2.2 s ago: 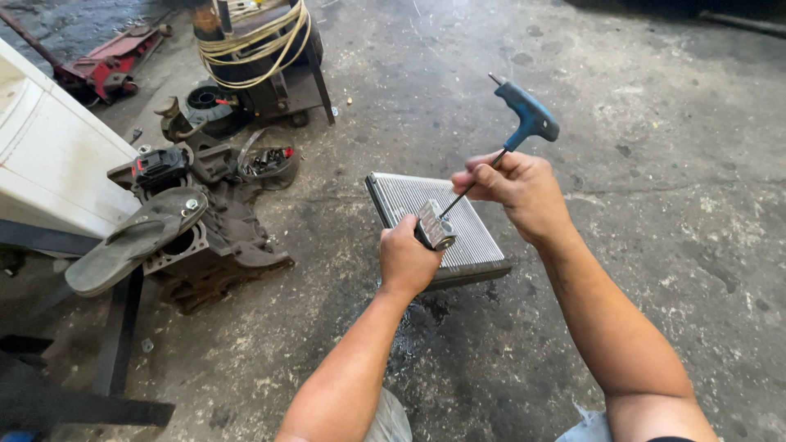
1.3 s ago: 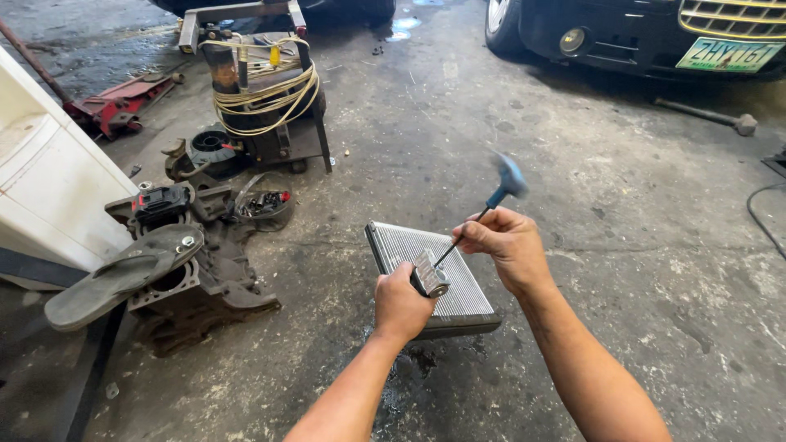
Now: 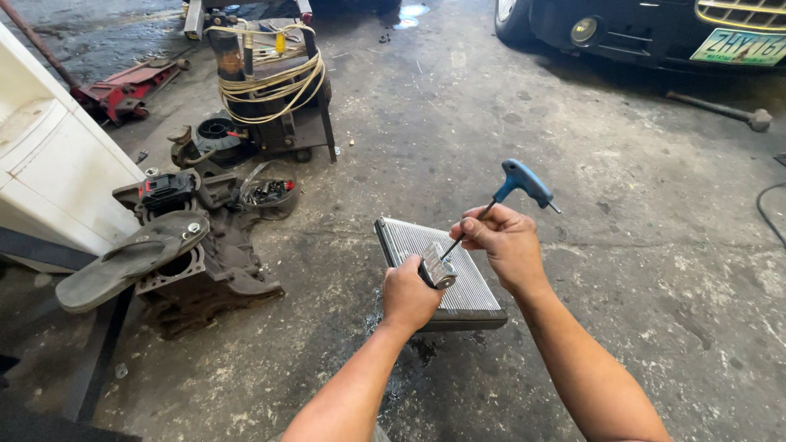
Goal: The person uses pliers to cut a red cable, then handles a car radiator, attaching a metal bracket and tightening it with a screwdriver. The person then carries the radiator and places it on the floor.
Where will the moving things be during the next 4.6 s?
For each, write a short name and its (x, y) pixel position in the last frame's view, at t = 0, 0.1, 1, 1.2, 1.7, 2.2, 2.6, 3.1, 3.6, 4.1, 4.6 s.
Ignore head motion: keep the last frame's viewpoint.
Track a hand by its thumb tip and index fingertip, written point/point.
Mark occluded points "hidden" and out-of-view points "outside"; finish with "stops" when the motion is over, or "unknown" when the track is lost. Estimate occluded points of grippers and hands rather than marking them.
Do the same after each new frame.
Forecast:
blue T-handle hex key: (501, 195) (500, 195) (496, 200) (497, 199) (510, 202) (530, 196) (534, 194) (519, 198) (517, 207) (506, 193) (520, 194)
right hand: (467, 220)/(464, 216) (470, 218)/(462, 211) (506, 203)/(486, 180) (497, 200)/(488, 192) (511, 192)/(505, 188) (531, 195)/(517, 192) (535, 191)/(521, 191) (509, 198)/(506, 201) (526, 206)/(496, 178) (510, 194)/(494, 184) (505, 190)/(499, 194)

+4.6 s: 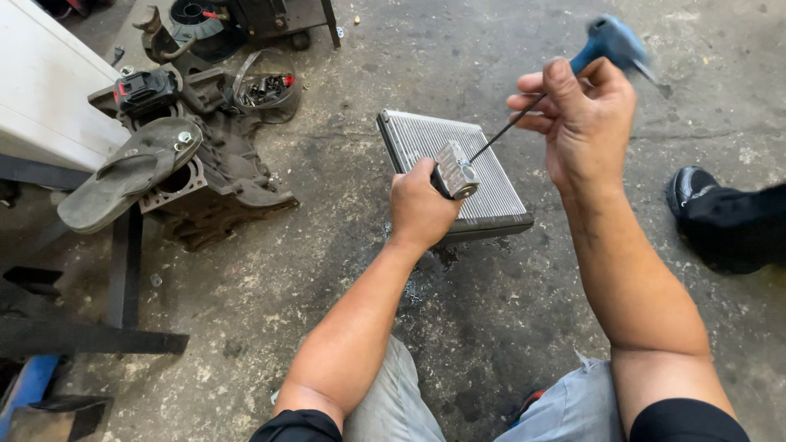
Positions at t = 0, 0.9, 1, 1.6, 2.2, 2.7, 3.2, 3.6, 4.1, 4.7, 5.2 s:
blue T-handle hex key: (582, 61) (564, 77) (569, 78) (556, 72) (572, 72) (562, 68) (563, 72) (558, 69) (589, 54) (524, 109) (517, 140)
right hand: (561, 56)/(550, 64) (567, 82)/(542, 57) (558, 77)/(544, 65) (567, 86)/(539, 62) (565, 76)/(545, 58) (554, 70)/(537, 59) (551, 68)/(536, 68) (547, 68)/(522, 66) (611, 43)/(590, 32) (516, 127)/(513, 100) (525, 148)/(510, 137)

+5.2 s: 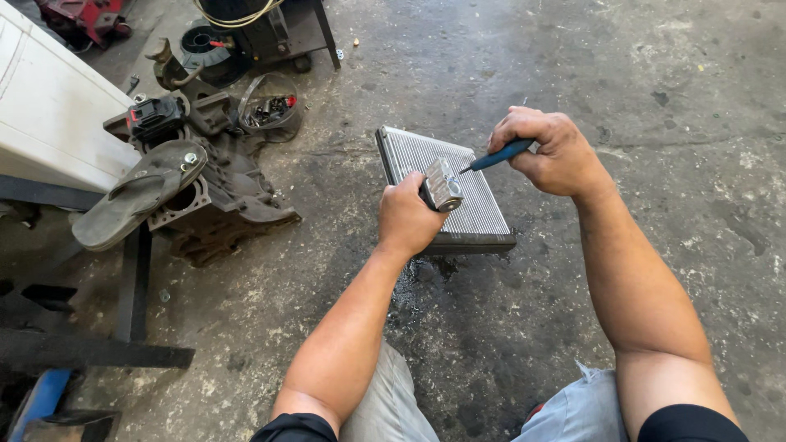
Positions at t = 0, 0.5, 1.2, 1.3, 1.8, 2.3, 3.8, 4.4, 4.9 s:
silver finned radiator core with metal valve block: (448, 192) (452, 191) (454, 200) (454, 200) (470, 211) (481, 227) (471, 201) (478, 205) (483, 213)
blue T-handle hex key: (506, 152) (503, 157) (498, 165) (498, 164) (509, 176) (495, 161) (493, 150) (519, 154) (507, 161)
left hand: (458, 196)/(431, 187) (461, 199)/(435, 192) (456, 210)/(435, 198) (453, 209)/(433, 198) (449, 219)/(433, 205) (447, 211)/(439, 199) (453, 200)/(441, 184) (456, 213)/(445, 194) (457, 215)/(447, 195)
right hand: (515, 160)/(499, 149) (505, 165)/(493, 160) (491, 195)/(469, 159) (487, 195)/(465, 141) (468, 199)/(487, 190) (474, 140)/(487, 157) (475, 131)/(497, 147) (487, 160)/(507, 165) (468, 182)/(491, 178)

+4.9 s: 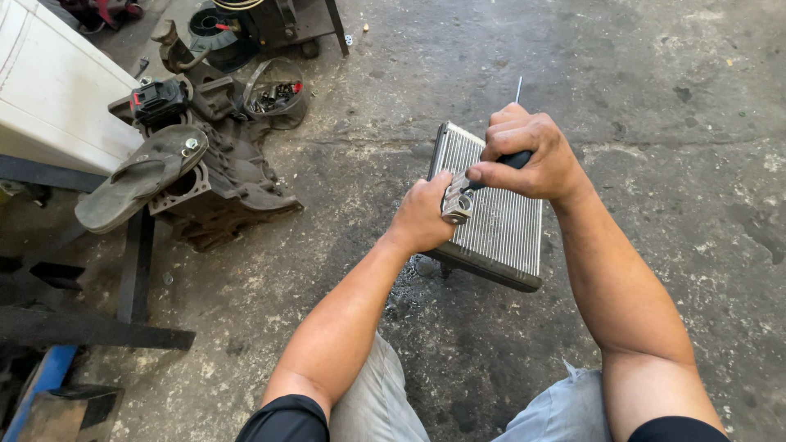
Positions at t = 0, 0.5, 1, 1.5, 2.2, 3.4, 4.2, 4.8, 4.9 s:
silver finned radiator core with metal valve block: (486, 209) (465, 197) (471, 192) (478, 192) (471, 195) (451, 200) (453, 233) (461, 224) (466, 229)
blue T-handle hex key: (511, 157) (494, 153) (485, 142) (487, 143) (485, 146) (483, 150) (484, 175) (479, 169) (480, 161)
left hand: (460, 210)/(450, 189) (449, 206)/(439, 186) (455, 191)/(441, 178) (465, 182)/(453, 173) (463, 184)/(450, 175) (432, 195)/(422, 180) (430, 209)/(427, 194) (432, 205)/(428, 186) (435, 200)/(431, 183)
right hand: (469, 177)/(494, 173) (462, 143)/(478, 154) (468, 114)/(486, 134) (488, 110)/(502, 130) (486, 116)/(501, 135) (447, 164)/(467, 158) (447, 176)/(463, 170) (454, 146)/(484, 162) (458, 138)/(487, 158)

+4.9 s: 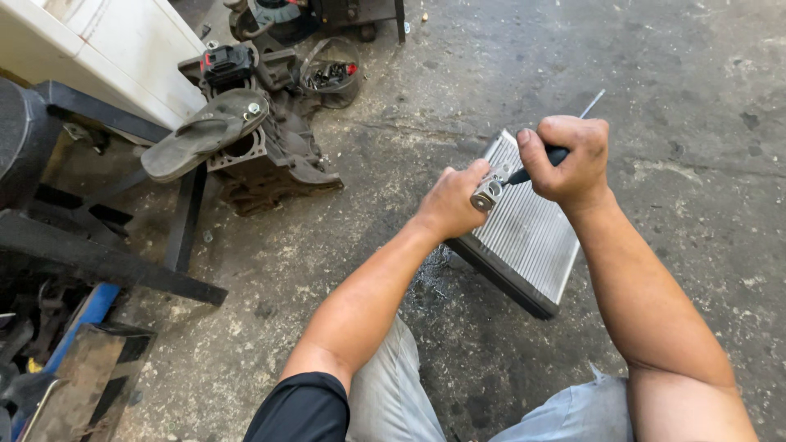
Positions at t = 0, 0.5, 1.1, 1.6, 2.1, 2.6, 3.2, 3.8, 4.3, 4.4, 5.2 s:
silver finned radiator core with metal valve block: (516, 226) (521, 223) (511, 228) (519, 218) (521, 214) (499, 201) (510, 202) (527, 215) (514, 201) (509, 192) (355, 304)
blue T-handle hex key: (548, 157) (571, 171) (572, 162) (578, 162) (581, 159) (555, 153) (550, 151) (555, 152) (715, 137) (701, 173) (367, 210)
left hand: (488, 193)/(486, 176) (496, 203)/(492, 187) (504, 212)/(499, 196) (510, 203)/(503, 190) (505, 200)/(502, 186) (487, 192)/(484, 177) (494, 189)/(487, 173) (510, 192)/(503, 178) (509, 200)/(501, 182) (502, 196)/(492, 180) (338, 300)/(318, 290)
right hand: (528, 132)/(555, 155) (540, 167)/(573, 171) (545, 153)/(568, 164) (558, 146)/(572, 157) (564, 139)/(574, 155) (519, 150)/(547, 159) (522, 142)/(536, 151) (552, 120)/(563, 130) (704, 126)/(708, 132) (682, 162)/(700, 157) (368, 221)/(356, 184)

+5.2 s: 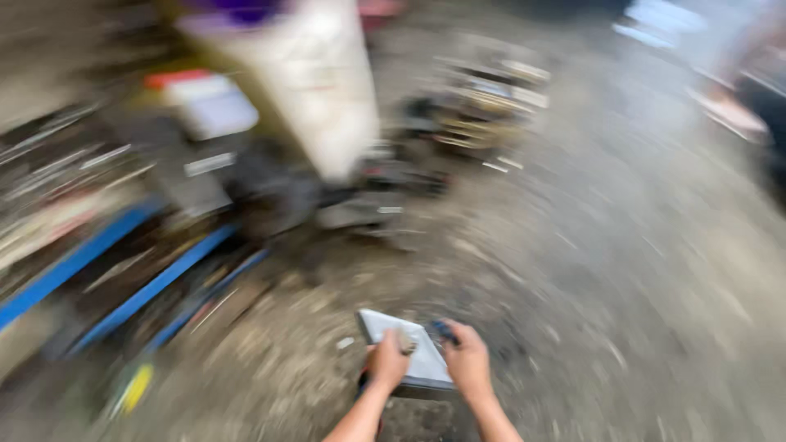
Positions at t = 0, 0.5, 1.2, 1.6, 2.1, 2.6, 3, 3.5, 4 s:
silver finned radiator core with metal valve block: (411, 352) (298, 367) (545, 209) (685, 94) outside outside outside outside outside
blue T-handle hex key: (445, 333) outside hidden hidden hidden hidden hidden hidden hidden
left hand: (405, 347)/(396, 336) (297, 355)/(277, 339) (554, 209)/(540, 188) (703, 95)/(682, 81) outside outside outside outside outside
right hand: (443, 337)/(445, 320) outside (581, 167)/(596, 153) (720, 76)/(729, 76) outside outside outside outside outside

